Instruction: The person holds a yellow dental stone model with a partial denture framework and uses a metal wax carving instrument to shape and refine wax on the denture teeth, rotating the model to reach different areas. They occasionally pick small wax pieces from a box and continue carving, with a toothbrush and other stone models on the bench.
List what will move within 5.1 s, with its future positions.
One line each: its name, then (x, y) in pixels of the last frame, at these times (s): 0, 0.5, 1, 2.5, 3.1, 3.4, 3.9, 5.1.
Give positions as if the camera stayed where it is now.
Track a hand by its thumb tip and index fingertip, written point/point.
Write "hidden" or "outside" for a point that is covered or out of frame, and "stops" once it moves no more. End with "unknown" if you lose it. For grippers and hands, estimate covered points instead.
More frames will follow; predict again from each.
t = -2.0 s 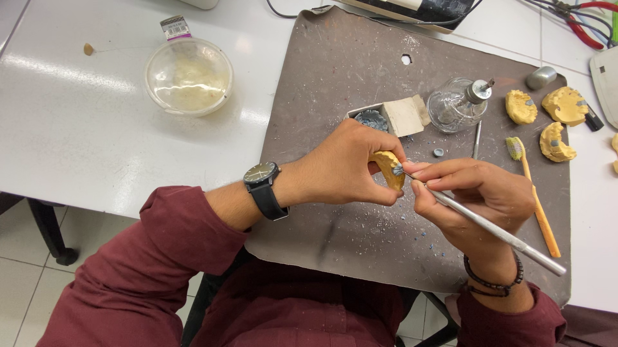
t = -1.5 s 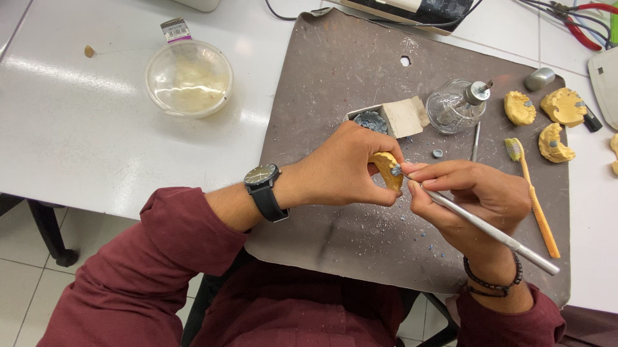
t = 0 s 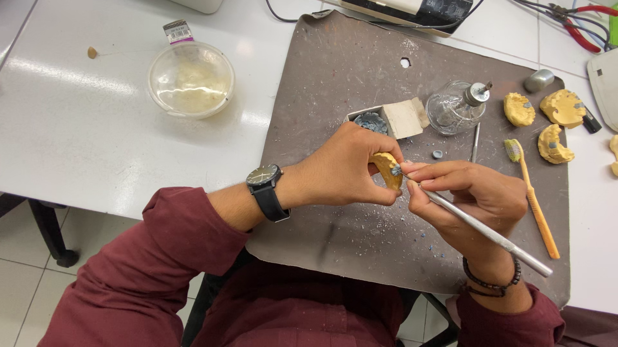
yellow dental arch model with blue wax tooth: (388, 169) (389, 169) (392, 154) (390, 157) (390, 157) (390, 158) (390, 158) (385, 175)
left hand: (397, 194)/(398, 171) (397, 195)/(395, 172) (412, 178)/(408, 154) (412, 177)/(414, 150) (411, 179)/(415, 154) (411, 179)/(414, 155) (411, 179)/(412, 155) (389, 206)/(393, 184)
right hand: (409, 181)/(425, 182) (409, 181)/(426, 184) (422, 173)/(439, 177) (413, 174)/(432, 178) (414, 176)/(430, 180) (413, 175)/(430, 179) (414, 175)/(431, 181) (406, 191)/(424, 192)

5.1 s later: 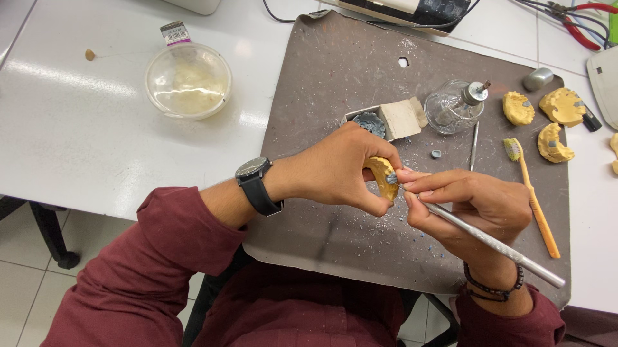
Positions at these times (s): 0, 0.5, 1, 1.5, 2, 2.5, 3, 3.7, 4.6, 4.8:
yellow dental arch model with blue wax tooth: (383, 176) (382, 175) (382, 178) (381, 178) (380, 179) (385, 167) (379, 151) (403, 167) (380, 115) (369, 109)
thick silver-handled carving knife: (481, 236) (479, 237) (478, 236) (476, 237) (478, 238) (524, 232) (513, 230) (544, 168) (557, 36) (557, 36)
orange toothbrush: (533, 198) (533, 198) (533, 198) (533, 198) (533, 198) (533, 198) (533, 198) (533, 198) (444, 147) (450, 118)
left hand: (388, 207)/(392, 185) (386, 206)/(390, 185) (386, 210)/(390, 187) (385, 208)/(390, 186) (386, 209)/(390, 187) (394, 195)/(395, 170) (403, 182)/(401, 148) (424, 196)/(430, 162) (397, 135)/(400, 103) (389, 127)/(391, 96)
right hand: (405, 192)/(422, 193) (402, 191)/(420, 194) (403, 193)/(419, 194) (400, 192)/(418, 195) (404, 195)/(419, 198) (447, 171)/(461, 171) (445, 154)/(459, 148) (512, 195)/(522, 187) (450, 160)/(444, 124) (445, 127)/(440, 99)

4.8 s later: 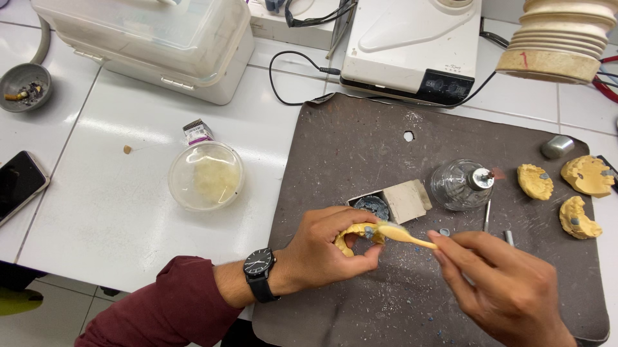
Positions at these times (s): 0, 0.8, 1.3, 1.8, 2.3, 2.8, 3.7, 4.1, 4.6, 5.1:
yellow dental arch model with blue wax tooth: (358, 233) (358, 231) (358, 233) (366, 258) (364, 257) (362, 274) (361, 281) stops
thick silver-handled carving knife: (510, 241) (510, 241) (538, 270) (479, 309) (453, 301) outside outside outside outside outside
orange toothbrush: (439, 248) (576, 256) (555, 271) stops
left hand: (378, 253)/(379, 221) (379, 254)/(376, 226) (379, 253)/(377, 223) (381, 287)/(381, 260) (378, 282)/(376, 260) (376, 300)/(375, 276) (378, 309)/(371, 285) (377, 305)/(372, 282) (376, 304)/(371, 282) (373, 310)/(370, 287)
right hand: (434, 256)/(427, 231) (566, 245)/(577, 242) (538, 301)/(551, 296) (420, 296)/(429, 278) (395, 270)/(401, 261) (384, 289)/(396, 285) (378, 292)/(390, 291) stops

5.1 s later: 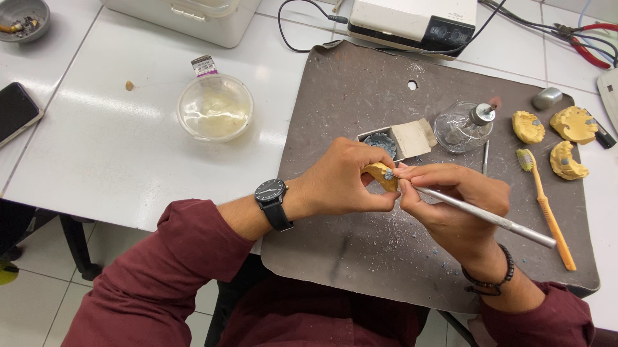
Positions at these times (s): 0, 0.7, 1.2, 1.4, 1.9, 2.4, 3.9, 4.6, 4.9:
thick silver-handled carving knife: (477, 212) (472, 220) (480, 217) (477, 218) (472, 220) (473, 221) (489, 218) (483, 229) (480, 229)
left hand: (396, 198)/(391, 179) (394, 200)/(389, 181) (394, 199)/(391, 179) (399, 195)/(395, 179) (401, 193)/(396, 177) (399, 194)/(395, 176) (396, 202)/(396, 181) (389, 208)/(391, 189) (390, 209)/(391, 190)
right hand: (402, 179)/(416, 176) (397, 187)/(410, 181) (402, 184)/(416, 178) (404, 181)/(417, 177) (400, 178)/(415, 176) (399, 181)/(415, 178) (410, 184)/(424, 180) (402, 193)/(416, 187) (401, 196)/(414, 189)

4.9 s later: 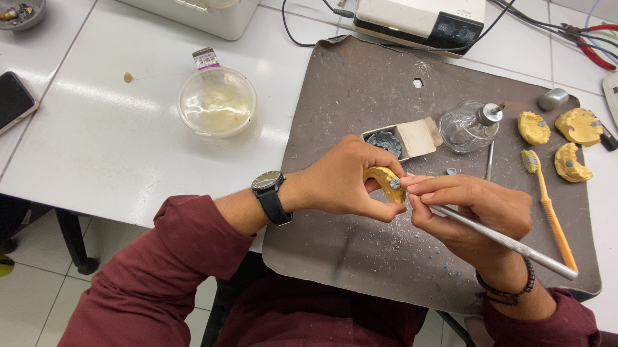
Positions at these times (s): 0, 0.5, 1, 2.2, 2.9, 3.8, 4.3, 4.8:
yellow dental arch model with blue wax tooth: (388, 182) (389, 182) (392, 180) (390, 156) (384, 168) (387, 177) stops
thick silver-handled carving knife: (490, 234) (490, 236) (506, 236) (529, 179) stops
thin double-ended metal wax carver: (489, 169) (489, 169) (489, 169) (617, 137) (506, 219) (489, 227) (483, 242) (483, 244)
left hand: (397, 211)/(397, 192) (396, 208)/(398, 189) (405, 208)/(406, 184) (407, 198)/(420, 119) (409, 198)/(413, 123) (403, 200)/(417, 136) stops
right hand: (408, 198)/(422, 191) (409, 195)/(427, 193) (424, 192)/(440, 190) (594, 123)/(601, 129) (428, 173)/(440, 162) (412, 182)/(424, 174) (412, 180)/(426, 181) (409, 181)/(423, 184)

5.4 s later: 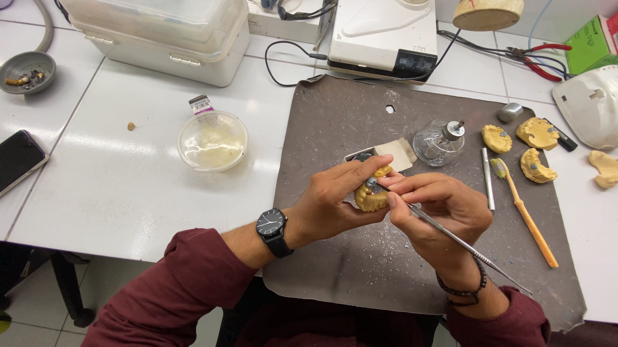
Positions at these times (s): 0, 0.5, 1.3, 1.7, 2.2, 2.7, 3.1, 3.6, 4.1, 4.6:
yellow dental arch model with blue wax tooth: (371, 192) (368, 192) (368, 192) (367, 191) (369, 192) (366, 190) (368, 190) (399, 275) outside (346, 282)
thin double-ended metal wax carver: (453, 236) (449, 235) (447, 236) (445, 237) (448, 237) (446, 238) (459, 241) (602, 302) (562, 235) (517, 253)
left hand: (390, 208)/(389, 155) (389, 207)/(388, 155) (390, 209)/(389, 155) (389, 209)/(388, 155) (390, 208)/(390, 155) (390, 205)/(388, 155) (388, 209)/(387, 154) (408, 318)/(450, 255) outside (370, 321)/(374, 263)
right hand: (392, 195)/(404, 195) (387, 193)/(397, 193) (388, 194)/(397, 194) (386, 196)/(394, 192) (388, 192)/(399, 194) (384, 194)/(393, 194) (388, 199)/(396, 203) (540, 253)/(501, 218) (538, 250)/(533, 240) (527, 202)/(541, 192)

